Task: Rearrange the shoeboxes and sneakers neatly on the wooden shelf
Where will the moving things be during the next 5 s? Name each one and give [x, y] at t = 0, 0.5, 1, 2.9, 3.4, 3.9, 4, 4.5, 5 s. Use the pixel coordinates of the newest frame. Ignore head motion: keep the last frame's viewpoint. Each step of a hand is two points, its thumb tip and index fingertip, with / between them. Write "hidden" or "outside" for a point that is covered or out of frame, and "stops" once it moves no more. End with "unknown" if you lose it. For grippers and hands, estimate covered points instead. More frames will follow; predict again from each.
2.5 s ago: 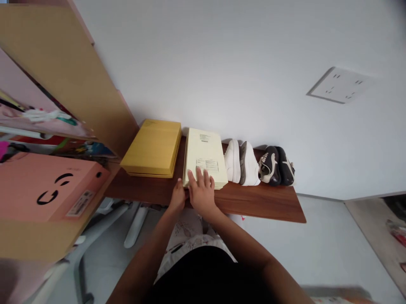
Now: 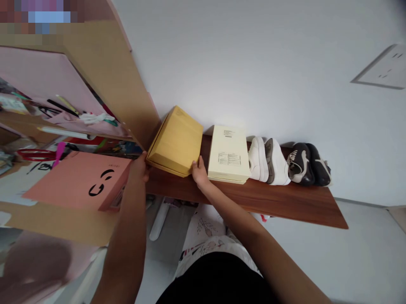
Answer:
yellow shoebox: [176, 142] [183, 144] [187, 144] [179, 144] stops
cream shoebox: [228, 154] [228, 154] [228, 154] [228, 154] [228, 154] [220, 151] [219, 152] [228, 152] [236, 152]
left hand: [147, 152]/[149, 153] [157, 148]/[161, 150] [170, 166]/[172, 165] [177, 182]/[177, 178] [207, 168]/[209, 165] [206, 162]/[198, 157] [206, 162]/[197, 156] [212, 168]/[217, 163] [215, 176]/[217, 176]

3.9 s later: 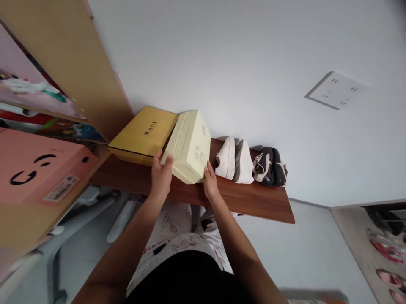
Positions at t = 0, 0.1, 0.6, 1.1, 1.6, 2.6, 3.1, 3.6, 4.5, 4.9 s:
cream shoebox: [188, 146] [188, 147] [194, 147] [205, 149] [191, 158] [192, 147] stops
left hand: [170, 156]/[164, 150] [170, 155]/[163, 149] [175, 162]/[184, 158] [182, 172]/[185, 172] [171, 178]/[166, 172] [173, 160]/[172, 160] [222, 186]/[216, 173] [231, 176]/[223, 163] [225, 169]/[225, 163] [237, 174]/[240, 162]
right hand: [206, 167]/[208, 161] [203, 167]/[205, 161] [201, 161]/[207, 150] [222, 168]/[224, 158] [206, 181]/[205, 172] [204, 165]/[207, 158] [249, 180]/[253, 179] [239, 178]/[244, 171] [236, 177]/[238, 169] [247, 174]/[249, 167]

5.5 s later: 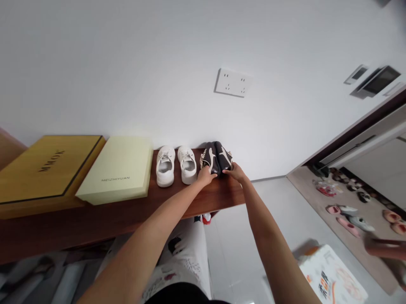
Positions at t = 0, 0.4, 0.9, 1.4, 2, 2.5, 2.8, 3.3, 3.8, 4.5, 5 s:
cream shoebox: [118, 169] [118, 169] [118, 169] [118, 169] [121, 169] [119, 175] [120, 174] [128, 174] stops
left hand: [215, 177]/[211, 171] [216, 176]/[216, 169] [215, 173]/[217, 169] [181, 208]/[184, 197] [106, 199]/[93, 197] [92, 220]/[91, 199] [107, 212]/[117, 194] [101, 194]/[103, 190] [1, 212]/[11, 216] [63, 212]/[63, 213] [128, 194]/[126, 184]
right hand: [223, 171]/[227, 168] [227, 176]/[227, 168] [225, 175]/[223, 169] [205, 198]/[205, 189] [136, 182]/[143, 177] [140, 191]/[139, 189] [149, 187]/[142, 188] [140, 201]/[150, 188] [162, 202]/[168, 193] [165, 205]/[167, 200] [186, 182]/[194, 174]

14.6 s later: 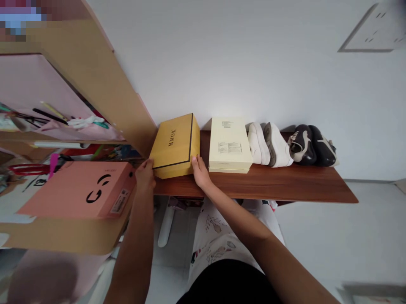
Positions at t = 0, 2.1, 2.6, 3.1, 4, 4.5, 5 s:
cream shoebox: [230, 144] [220, 143] [230, 142] [230, 143] [222, 146] [221, 143] [221, 143]
right hand: [193, 157]/[196, 154] [245, 165]/[235, 163] unknown

